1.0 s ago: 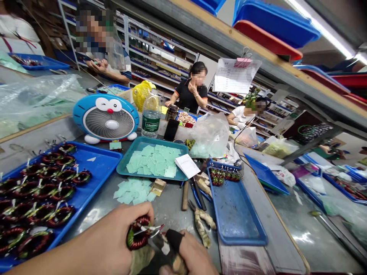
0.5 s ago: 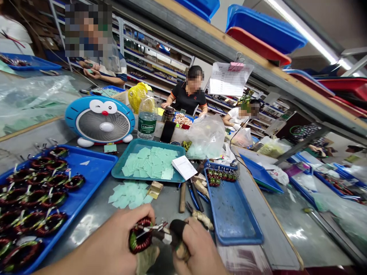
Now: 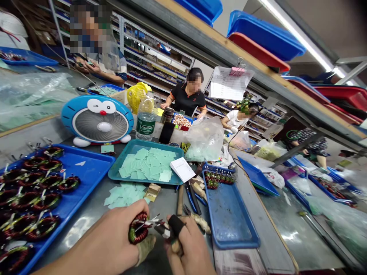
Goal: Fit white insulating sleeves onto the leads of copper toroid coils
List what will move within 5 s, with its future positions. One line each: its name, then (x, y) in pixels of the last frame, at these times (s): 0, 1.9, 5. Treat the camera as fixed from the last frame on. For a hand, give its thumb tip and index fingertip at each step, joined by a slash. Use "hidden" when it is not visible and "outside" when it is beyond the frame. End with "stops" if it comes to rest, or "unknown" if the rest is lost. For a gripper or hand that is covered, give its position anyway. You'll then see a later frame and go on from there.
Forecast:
copper toroid coil: (139, 228) (134, 246) hidden
pliers with tape-wrapped handles: (169, 234) hidden outside
left hand: (149, 240)/(141, 235) (148, 271)/(140, 245) unknown

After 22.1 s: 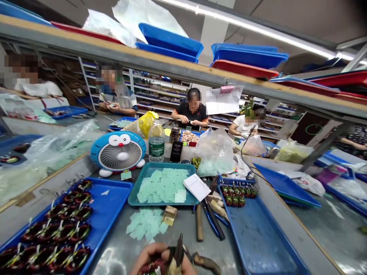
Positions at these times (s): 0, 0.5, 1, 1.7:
copper toroid coil: hidden hidden (140, 274) outside

